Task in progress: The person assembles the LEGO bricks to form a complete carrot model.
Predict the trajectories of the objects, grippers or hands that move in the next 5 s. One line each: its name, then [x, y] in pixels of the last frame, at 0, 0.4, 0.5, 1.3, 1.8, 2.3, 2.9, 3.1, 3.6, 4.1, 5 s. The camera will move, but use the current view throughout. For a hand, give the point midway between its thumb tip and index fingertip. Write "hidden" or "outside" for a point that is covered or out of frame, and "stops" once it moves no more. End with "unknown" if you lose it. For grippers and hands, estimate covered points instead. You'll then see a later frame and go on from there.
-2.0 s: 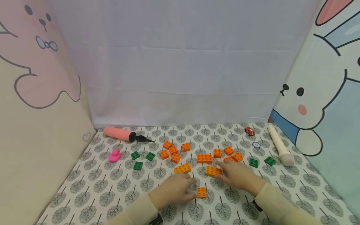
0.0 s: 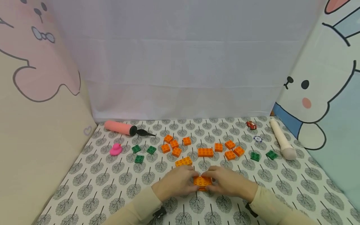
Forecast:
long orange brick: [205, 152] [205, 152] [205, 152] [205, 152] [205, 152] [205, 152] [205, 152] [206, 152] [205, 152] [210, 159] [214, 180]
right hand: [202, 183] [203, 184] [203, 184] [203, 185] [203, 186] [202, 185] [207, 155] [206, 152] [205, 152] [210, 158] [212, 181]

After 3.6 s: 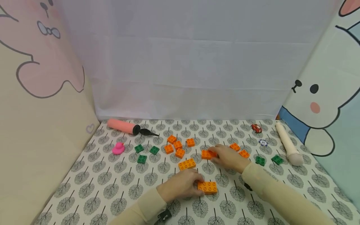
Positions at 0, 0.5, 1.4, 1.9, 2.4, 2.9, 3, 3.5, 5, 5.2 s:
long orange brick: [209, 154] [215, 162] [218, 184] stops
long light-orange brick: [187, 164] [187, 164] [187, 164] [187, 164] [187, 164] [187, 164] [187, 164] [187, 164] [189, 175] [191, 180]
left hand: [204, 189] [204, 189] [204, 189] [204, 190] [204, 190] [204, 189] [204, 189] [204, 184] [188, 176] [190, 181]
right hand: [209, 154] [214, 161] [216, 185] stops

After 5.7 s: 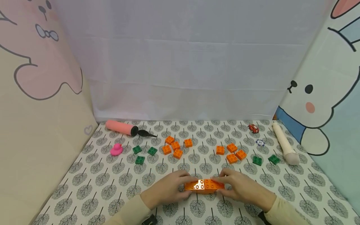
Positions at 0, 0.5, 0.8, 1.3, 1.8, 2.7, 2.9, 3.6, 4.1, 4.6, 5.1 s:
small orange square brick: [232, 158] [232, 158] [232, 158] [232, 158] [232, 158] [230, 159] [226, 164] [221, 182] stops
right hand: [213, 186] [213, 185] [213, 185] [213, 185] [217, 174] [227, 159] [223, 165] [217, 184] stops

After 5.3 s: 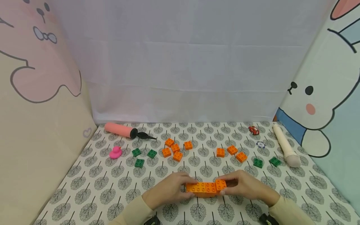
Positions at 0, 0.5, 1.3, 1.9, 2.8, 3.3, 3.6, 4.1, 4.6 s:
small orange square brick: [241, 157] [241, 157] [242, 157] [243, 155] [211, 181] [211, 186] stops
right hand: [217, 186] [220, 173] [238, 156] [240, 155] [208, 182] [208, 187] stops

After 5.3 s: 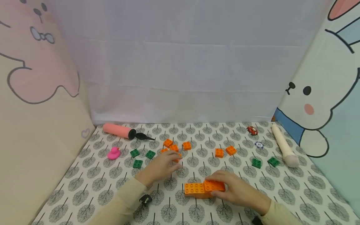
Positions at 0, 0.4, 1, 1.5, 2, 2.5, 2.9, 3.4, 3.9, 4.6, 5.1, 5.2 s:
small orange square brick: [177, 157] [176, 157] [176, 160] [184, 170] [197, 186] stops
left hand: [182, 164] [178, 158] [179, 160] [187, 170] [200, 186] [201, 186] [202, 186] [202, 187] [202, 187] [181, 162] [168, 154] [167, 154]

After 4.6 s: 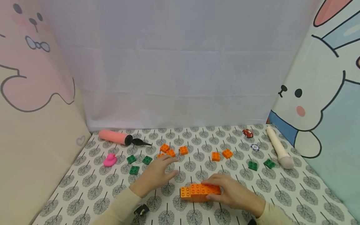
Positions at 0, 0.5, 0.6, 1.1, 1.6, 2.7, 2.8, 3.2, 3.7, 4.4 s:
long light-orange brick: [187, 193] [187, 193] [187, 193] [187, 193] [187, 193] [187, 193] [187, 193] [187, 193] [187, 193] [188, 200]
small orange square brick: [160, 156] [162, 158] [162, 158] [163, 160] [174, 177] [185, 190] stops
left hand: [178, 167] [165, 158] [164, 158] [165, 161] [175, 177] [188, 191] stops
right hand: [202, 190] [202, 190] [202, 190] [202, 190] [202, 190] [202, 189] [202, 189] [202, 189] [202, 189] [215, 159]

